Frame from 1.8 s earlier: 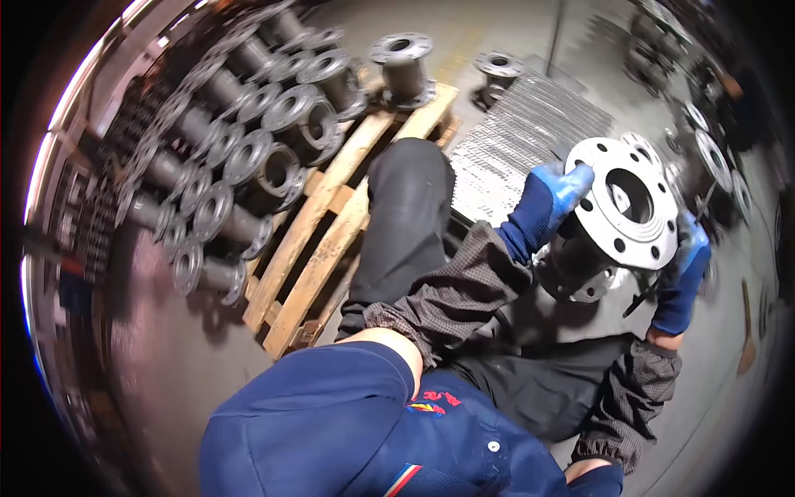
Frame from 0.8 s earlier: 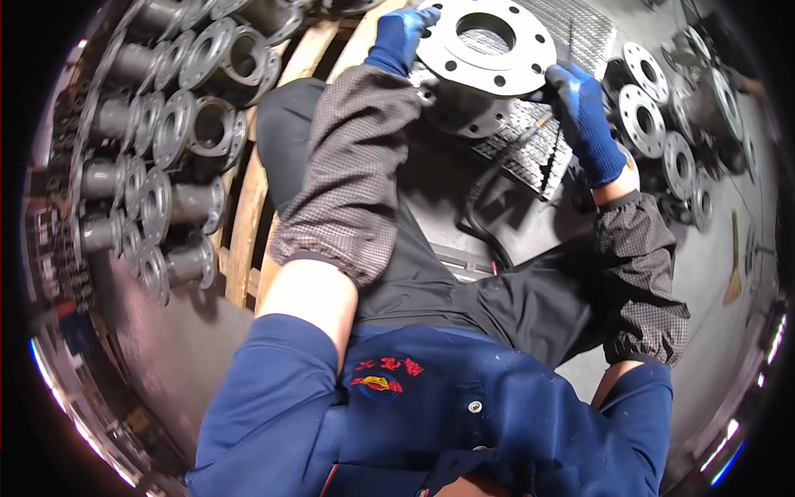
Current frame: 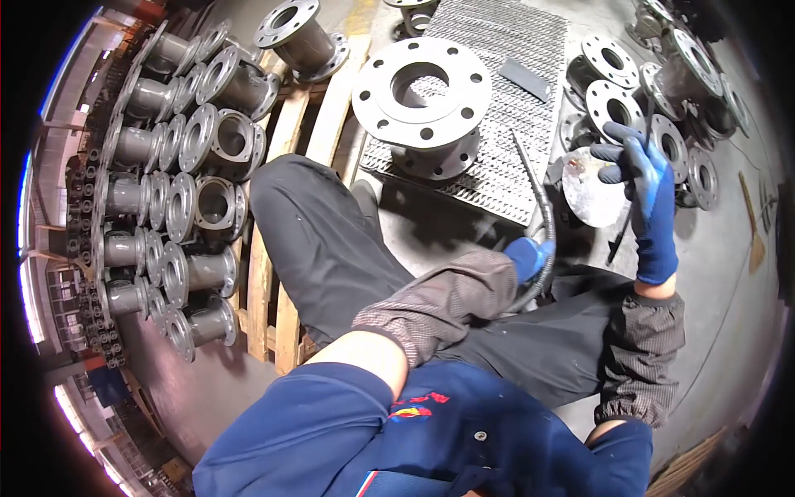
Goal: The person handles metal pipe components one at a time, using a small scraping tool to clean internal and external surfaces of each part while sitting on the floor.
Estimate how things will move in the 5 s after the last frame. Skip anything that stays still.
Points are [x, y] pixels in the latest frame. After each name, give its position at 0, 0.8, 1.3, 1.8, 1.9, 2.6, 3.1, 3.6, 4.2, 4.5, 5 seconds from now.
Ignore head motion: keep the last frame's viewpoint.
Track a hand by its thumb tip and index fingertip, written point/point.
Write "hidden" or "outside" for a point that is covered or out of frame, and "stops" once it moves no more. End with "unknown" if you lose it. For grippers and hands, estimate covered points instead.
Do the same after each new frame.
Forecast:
gray flanged cast pipe fitting: [426, 106] [426, 106] [454, 110] [511, 139] [510, 148] [428, 136] [432, 148] [416, 169] [448, 128] [431, 125] [415, 135]
thin metal scraper blade: [638, 174] [575, 135] [570, 123] [595, 119] [591, 122] [460, 125] [540, 170] [508, 178] [526, 151] [517, 151] [504, 154]
pencil grinder with black flexible hose: [537, 186] [494, 189] stops
left hand: [546, 251]/[534, 260] [380, 64]/[395, 60] [402, 63]/[407, 85] [522, 84]/[513, 78] [516, 99]/[510, 84] [373, 83]/[348, 69] [355, 113]/[369, 114] [325, 112]/[361, 122] [439, 128]/[406, 63] [375, 104]/[383, 72] [346, 106]/[349, 95]
right hand: [633, 136]/[611, 128] [579, 101]/[558, 104] [551, 82]/[538, 90] [580, 94]/[571, 80] [578, 104]/[566, 82] [447, 133]/[445, 102] [526, 127]/[520, 135] [496, 143]/[478, 150] [526, 110]/[505, 108] [511, 113]/[501, 127] [499, 116]/[480, 128]

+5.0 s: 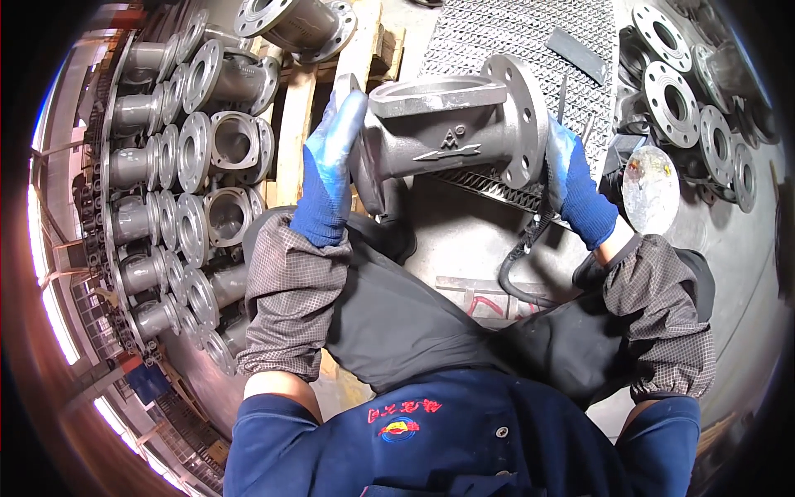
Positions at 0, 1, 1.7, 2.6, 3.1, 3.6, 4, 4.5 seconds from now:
gray flanged cast pipe fitting: [445, 130] [459, 139] [451, 146] [467, 129] [463, 130] [461, 131] [467, 133] [473, 132]
thin metal scraper blade: [551, 155] [561, 156] [610, 181] [628, 255] [626, 252] [623, 249] [622, 248] [561, 188]
left hand: [357, 115]/[358, 95] [373, 144]/[390, 123] [382, 164]/[394, 150] [370, 139]/[390, 130] [357, 139]/[378, 128] [357, 137]/[376, 126] [365, 144]/[385, 130] [418, 147]/[421, 138]
right hand: [546, 110]/[521, 121] [555, 111]/[537, 122] [593, 163]/[570, 156] [628, 252]/[637, 234] [624, 251]/[631, 235] [620, 248]/[625, 233] [621, 247]/[623, 230] [571, 222]/[567, 180]

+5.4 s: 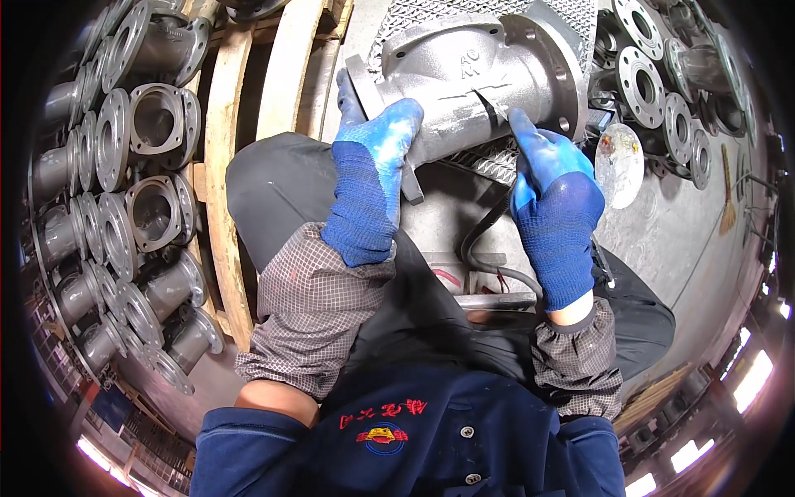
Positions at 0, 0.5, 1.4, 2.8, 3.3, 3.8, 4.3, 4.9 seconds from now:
thin metal scraper blade: [528, 152] [525, 145] [560, 138] [538, 142] [547, 140] [554, 138] [535, 141] [519, 142]
left hand: [409, 110]/[357, 83] [413, 113]/[361, 87] [408, 113]/[345, 80] [403, 120]/[413, 110] [403, 121]/[415, 110] [407, 131]/[409, 110] [412, 118]/[360, 88] [413, 114]/[354, 84]
right hand: [538, 163]/[518, 114] [533, 162]/[515, 113] [560, 153]/[559, 114] [537, 159]/[539, 113] [545, 154]/[544, 114] [557, 151]/[552, 115] [537, 157]/[530, 116] [528, 156]/[514, 124]

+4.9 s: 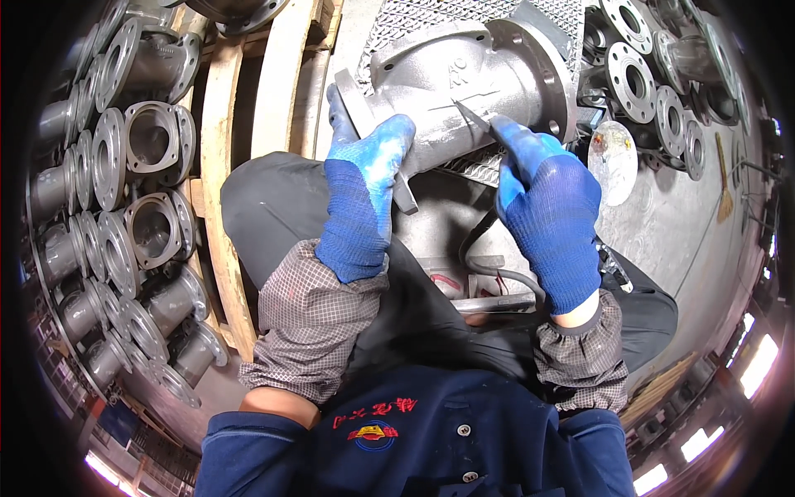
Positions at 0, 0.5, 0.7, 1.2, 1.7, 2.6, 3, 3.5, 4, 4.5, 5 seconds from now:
gray flanged cast pipe fitting: [453, 99] [451, 100] [454, 100] [425, 160] [448, 127] [414, 138] [403, 135] [370, 132] [370, 130] [403, 130] [419, 108]
thin metal scraper blade: [509, 147] [608, 133] [571, 146] [526, 161] [532, 154] [529, 170] [526, 170] [515, 154] [519, 140] [529, 160] [540, 168]
left hand: [403, 125]/[344, 96] [389, 118]/[343, 88] [374, 122]/[353, 84] [321, 171]/[315, 114] [447, 174]/[399, 48] [318, 61]/[318, 22] [283, 41]/[309, 25] [253, 73]/[270, 44] [242, 62]/[270, 59] [298, 53]/[318, 18] [392, 28]/outside
right hand: [519, 161]/[504, 129] [610, 111]/[600, 91] [563, 108]/[558, 91] [533, 119]/[518, 105] [540, 102]/[518, 96] [542, 132]/[524, 108] [539, 130]/[522, 104] [528, 107]/[499, 83] [522, 117]/[506, 80] [537, 123]/[519, 96] [557, 148]/[544, 112]

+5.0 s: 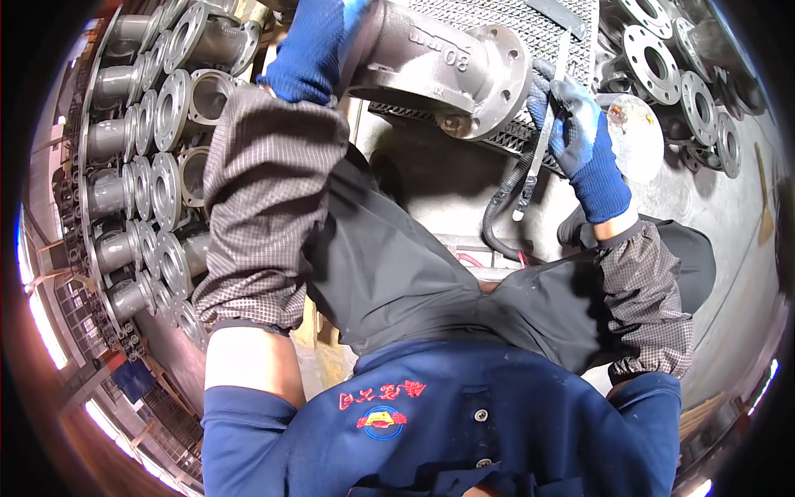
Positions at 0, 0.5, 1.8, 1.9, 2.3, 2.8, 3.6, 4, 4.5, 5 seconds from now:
gray flanged cast pipe fitting: [429, 62] [442, 48] [450, 50] [438, 50] [448, 53] [461, 40] [459, 68] [443, 92] [455, 68] [458, 48]
thin metal scraper blade: [549, 122] [562, 98] [551, 64] [544, 63] [551, 67] [517, 38] [573, 98] [553, 130] [555, 110] [565, 95]
pencil grinder with black flexible hose: [518, 171] [518, 171] [518, 171] [518, 171] [518, 171] [518, 171] [518, 171] [518, 171] [518, 171] [561, 107]
left hand: outside outside [376, 8]/[379, 31] [358, 11]/[378, 23] [387, 5]/[388, 25] outside/[473, 9] [383, 32]/[361, 1] [387, 67]/[366, 8] [404, 35]/outside [420, 27]/outside
right hand: [561, 100]/[547, 70] [576, 67]/[557, 46] [538, 26]/[520, 21] [529, 28]/[508, 25] [521, 45]/[525, 49] [517, 22]/outside [552, 77]/[539, 63] [537, 118]/[523, 108] [541, 106]/[525, 96] [555, 112]/[576, 130]

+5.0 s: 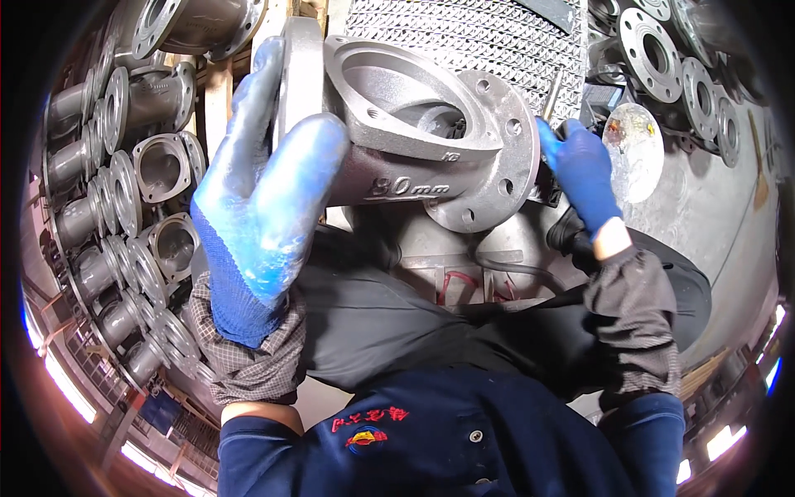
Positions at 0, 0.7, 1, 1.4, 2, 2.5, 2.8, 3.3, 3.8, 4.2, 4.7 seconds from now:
gray flanged cast pipe fitting: [404, 134] [391, 172] [419, 112] [426, 102] [417, 182] [403, 171] [406, 167] [397, 166] [402, 173] [418, 178] [427, 143]
thin metal scraper blade: [556, 147] [599, 154] [486, 194] [410, 178] [669, 193] [557, 112] [531, 117] [534, 106] [539, 106] [629, 106] [612, 226]
pencil grinder with black flexible hose: [547, 124] [549, 355] [333, 380] [310, 312] [616, 256] [537, 169] [516, 164] [517, 158] [529, 163] [592, 170] [580, 269]
left hand: [339, 125]/[279, 49] [297, 105]/[276, 43] [347, 103]/[352, 49] [336, 64]/[349, 10] [391, 203]/[330, 110] [427, 240]/[361, 133] [421, 250]/[366, 137] [419, 251]/[357, 143] [420, 237]/[363, 137] [410, 233]/[344, 134] [405, 134]/[313, 42]
right hand: [539, 125]/[563, 139] [550, 169]/[544, 162] [396, 267]/[388, 197] [330, 190]/[340, 194] [640, 219]/[611, 173] [549, 163]/[535, 164] [529, 154]/[533, 164] [532, 149]/[523, 143] [530, 140]/[532, 147] [601, 155]/[574, 127] [569, 231]/[538, 190]

